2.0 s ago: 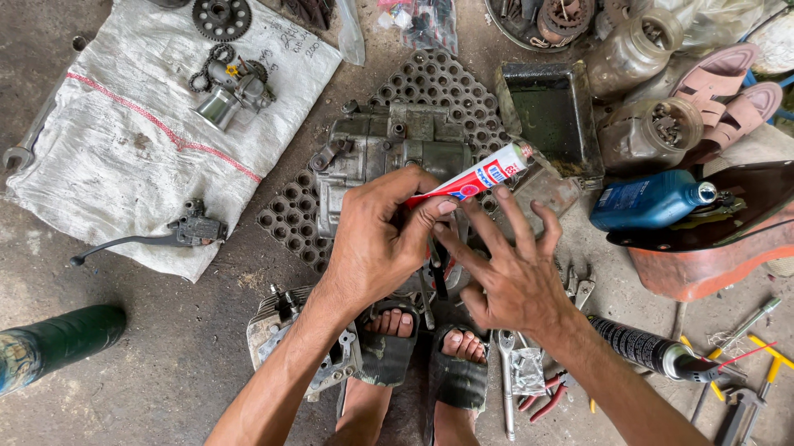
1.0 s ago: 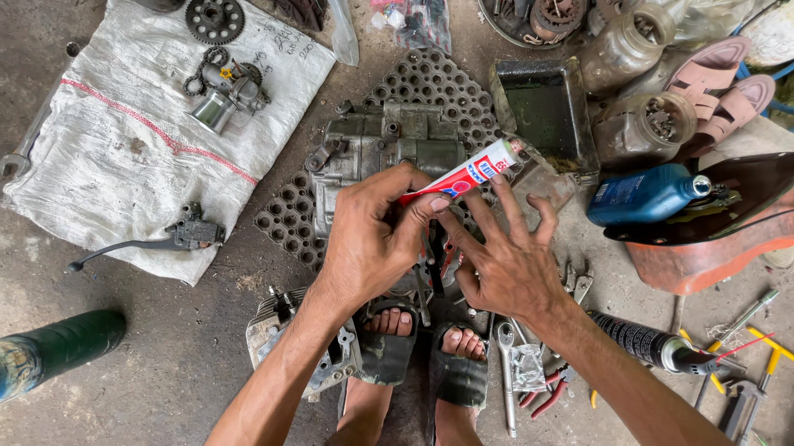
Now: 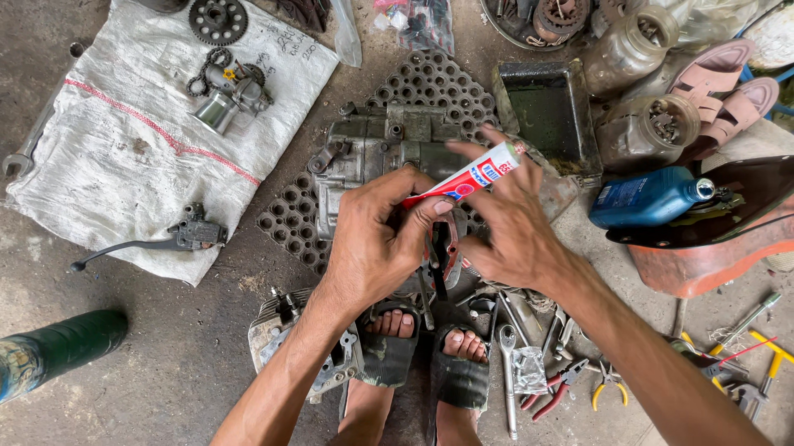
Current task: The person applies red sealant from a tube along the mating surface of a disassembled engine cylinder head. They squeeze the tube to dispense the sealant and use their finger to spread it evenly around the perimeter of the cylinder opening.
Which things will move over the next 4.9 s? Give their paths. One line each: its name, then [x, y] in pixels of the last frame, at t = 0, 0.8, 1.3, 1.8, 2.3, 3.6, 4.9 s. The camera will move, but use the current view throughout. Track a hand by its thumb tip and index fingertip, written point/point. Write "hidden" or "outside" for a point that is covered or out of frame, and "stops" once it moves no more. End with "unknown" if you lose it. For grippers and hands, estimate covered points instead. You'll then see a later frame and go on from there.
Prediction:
red and white sealant tube: [469, 177] [471, 180] [477, 192] [471, 194] [462, 176] stops
right hand: [469, 251]/[437, 192] [483, 261]/[450, 223] [536, 225]/[565, 162] [516, 229]/[545, 174] [476, 256]/[450, 214] [478, 283]/[457, 252] [475, 298]/[451, 263]

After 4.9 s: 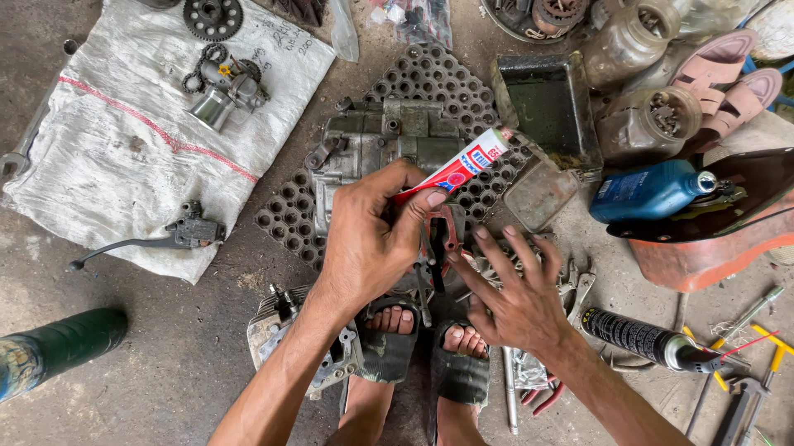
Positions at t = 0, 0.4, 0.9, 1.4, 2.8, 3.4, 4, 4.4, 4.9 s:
red and white sealant tube: [459, 170] [458, 169] [458, 168] [459, 168] [451, 168] [449, 149] [572, 176] [572, 208] [579, 214]
grey metal engine block with cylinder: [388, 175] [388, 175] [388, 175] [388, 175] [388, 175] [397, 185] [433, 192] [429, 187] [429, 187]
left hand: [438, 184]/[434, 202] [437, 184]/[434, 199] [439, 183]/[433, 200] [435, 184]/[432, 199] [435, 189]/[427, 207] [430, 173]/[430, 186] [555, 194]/[551, 212] [555, 219]/[551, 234] [564, 219]/[559, 237]
right hand: [474, 293]/[448, 258] [475, 303]/[450, 267] [468, 290]/[445, 254] [470, 305]/[445, 274] [450, 308]/[459, 269] [426, 279]/[514, 235] [506, 267]/[582, 205] [576, 238]/[644, 181] [586, 223]/[630, 182]

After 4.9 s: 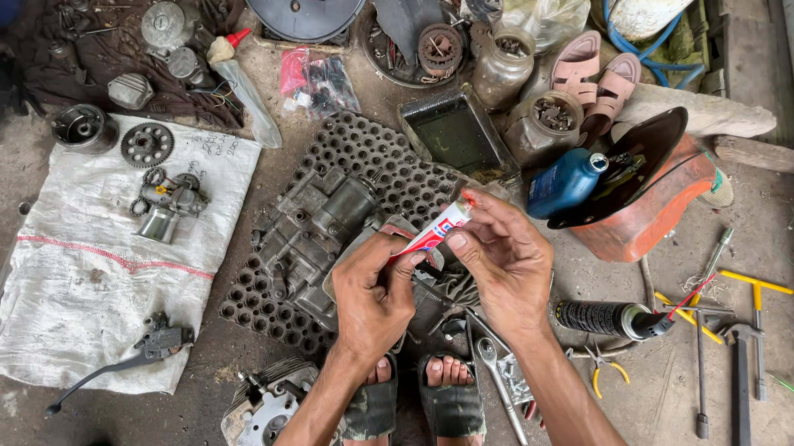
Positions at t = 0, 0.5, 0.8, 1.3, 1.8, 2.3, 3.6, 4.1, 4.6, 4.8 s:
red and white sealant tube: [431, 234] [420, 218] [433, 226] [462, 211] stops
left hand: [419, 242]/[422, 258] [411, 243]/[413, 249] [417, 244]/[412, 259] [447, 230]/[432, 240] stops
right hand: [455, 237]/[476, 194] [475, 315]/[483, 289] [457, 322]/[484, 273] [433, 345]/[446, 280] [420, 337]/[424, 281] [420, 336]/[421, 287] [444, 314]/[444, 279] [441, 323]/[431, 283] [402, 340]/[407, 281] [401, 333]/[407, 322]

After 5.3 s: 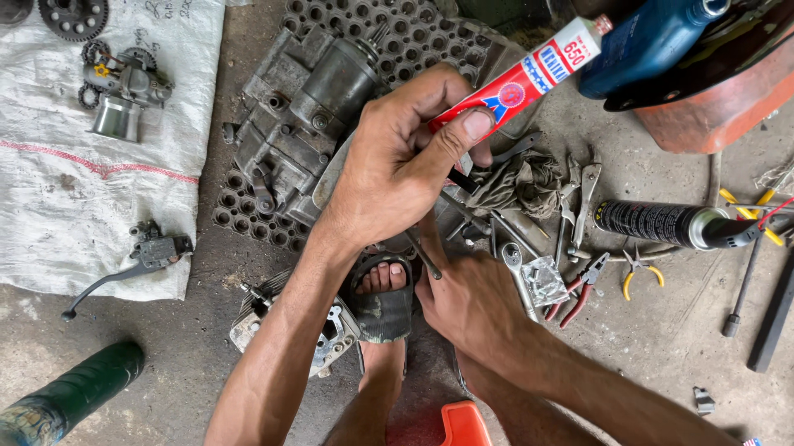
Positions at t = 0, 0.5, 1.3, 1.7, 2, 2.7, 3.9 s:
red and white sealant tube: [517, 88] [518, 84] [507, 71] [435, 24] outside outside [332, 14]
grey metal engine block with cylinder: [331, 135] [331, 135] [331, 135] [339, 143] [356, 120] [370, 113] [370, 113]
left hand: [484, 115]/[476, 132] [491, 119]/[477, 136] [482, 106]/[467, 131] [438, 79]/[436, 93] outside [387, 35]/[392, 39] [325, 43]/[328, 50]
right hand: [424, 273]/[422, 206] [418, 248]/[427, 213] [430, 264]/[429, 233] [416, 229]/[545, 174] [447, 158]/[617, 53] [563, 94]/outside [440, 246]/[457, 157]

